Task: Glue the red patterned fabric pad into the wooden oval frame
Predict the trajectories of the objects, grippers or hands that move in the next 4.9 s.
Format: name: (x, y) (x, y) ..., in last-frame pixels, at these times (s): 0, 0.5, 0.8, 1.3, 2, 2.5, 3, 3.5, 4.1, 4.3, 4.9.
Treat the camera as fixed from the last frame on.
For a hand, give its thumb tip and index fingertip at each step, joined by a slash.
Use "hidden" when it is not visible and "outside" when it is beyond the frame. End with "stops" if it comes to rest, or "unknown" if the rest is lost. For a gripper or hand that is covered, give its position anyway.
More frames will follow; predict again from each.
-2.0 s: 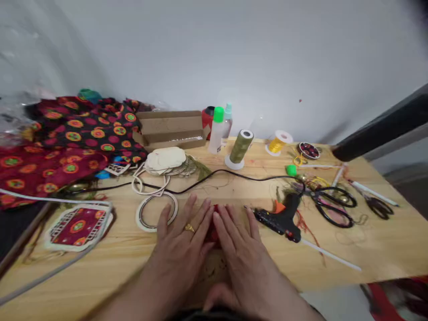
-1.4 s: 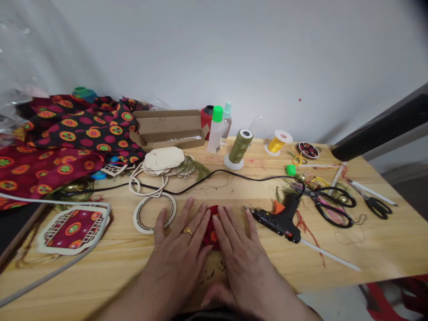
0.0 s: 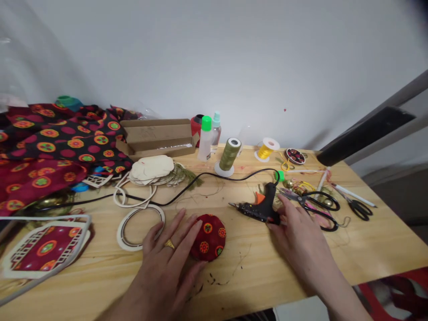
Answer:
left hand: (194, 253)/(202, 225) (178, 245)/(186, 216) (164, 248)/(172, 213) (164, 248)/(173, 215) (195, 245)/(194, 216) (197, 246)/(196, 217) (190, 262)/(201, 241) (190, 277)/(203, 260) (188, 276)/(203, 263) (187, 273)/(203, 261) (177, 254)/(185, 224)
right hand: (275, 219)/(277, 196) (186, 300)/(195, 228) (170, 303)/(183, 223) (170, 306)/(182, 223) (216, 252)/(210, 223) (216, 253)/(212, 222) (214, 276)/(216, 222) (186, 314)/(192, 232) (188, 311)/(192, 231) (190, 313)/(193, 231) (234, 246)/(225, 222)

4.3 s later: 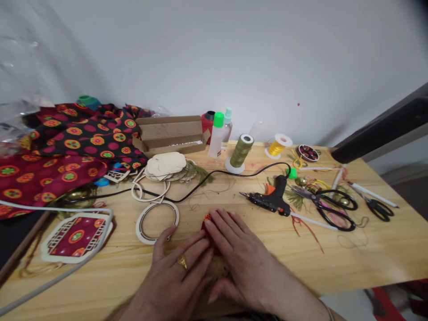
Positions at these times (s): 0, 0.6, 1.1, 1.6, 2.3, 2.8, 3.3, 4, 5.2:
round red patterned fabric pad: (217, 230) (219, 233) (216, 245) (214, 243) (211, 241) (214, 243) (216, 243) (215, 244) (213, 241)
left hand: (203, 264)/(218, 253) (193, 245)/(200, 218) (186, 250)/(202, 227) (179, 260)/(199, 236) (179, 257)/(191, 230) (186, 252)/(200, 228) (201, 247)/(218, 235) (195, 252)/(210, 238) (193, 262)/(206, 258)
right hand: (208, 301)/(208, 224) (248, 241)/(239, 217) (219, 275)/(227, 222) unknown

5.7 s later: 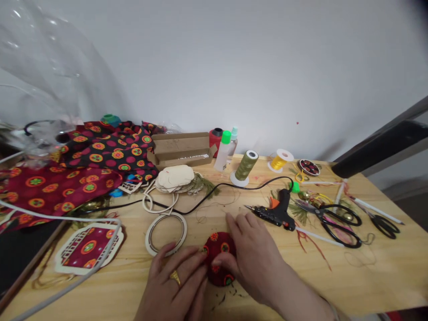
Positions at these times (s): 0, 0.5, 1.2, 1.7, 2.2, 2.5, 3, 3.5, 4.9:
left hand: (198, 276)/(213, 269) (200, 278)/(216, 268) (196, 272)/(210, 253) (178, 270)/(193, 246) (181, 269)/(195, 245) (181, 265)/(194, 240) (196, 264)/(200, 239) (205, 257)/(212, 232) (213, 265)/(216, 238)

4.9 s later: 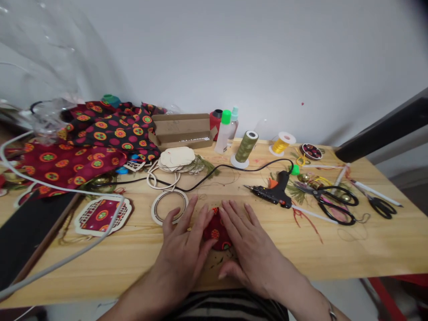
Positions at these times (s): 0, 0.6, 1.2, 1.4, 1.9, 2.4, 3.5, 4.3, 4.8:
pale wooden oval ring frame: (170, 207) (170, 207) (170, 207) (170, 207) (170, 207) (170, 207) (173, 207) (217, 242) (217, 256)
left hand: (211, 233)/(213, 210) (203, 232)/(208, 214) (197, 248)/(213, 233) (196, 244)/(213, 232) (199, 235)/(211, 212) (215, 245)/(221, 230) (173, 219)/(173, 217) (202, 229)/(212, 225) (200, 222)/(212, 225)

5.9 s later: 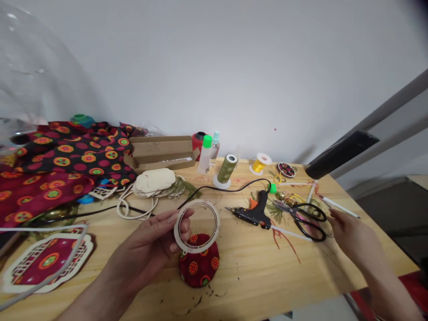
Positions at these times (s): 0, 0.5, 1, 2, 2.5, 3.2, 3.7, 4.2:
pale wooden oval ring frame: (197, 226) (195, 223) (200, 221) (193, 267) (179, 241) (157, 249) stops
large black-handled scissors: (301, 214) (299, 213) (316, 235) (232, 234) (227, 229) (219, 248) stops
left hand: (181, 219)/(190, 212) (181, 218)/(189, 209) (185, 225)/(193, 213) (193, 232)/(199, 228) (185, 225)/(187, 211) (171, 215)/(175, 212) stops
right hand: (324, 214)/(318, 212) (306, 218)/(303, 211) (287, 252)/(292, 224) (213, 244)/(220, 237) (204, 232)/(207, 223) (215, 257)/(217, 246) (219, 252)/(223, 252) (219, 253)/(222, 252)

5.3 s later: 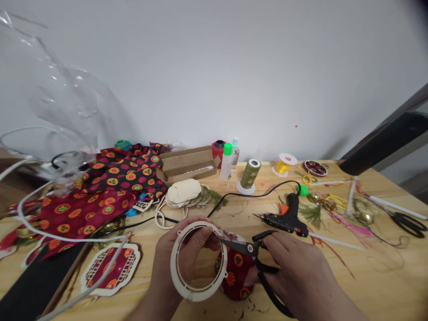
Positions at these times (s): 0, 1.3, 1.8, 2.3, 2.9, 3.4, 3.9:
right hand: (268, 256)/(267, 260) (261, 260)/(266, 257) (270, 254)/(268, 256) (266, 253)/(269, 256) (262, 263)/(273, 266) (270, 256)/(271, 258) (265, 250)/(272, 258)

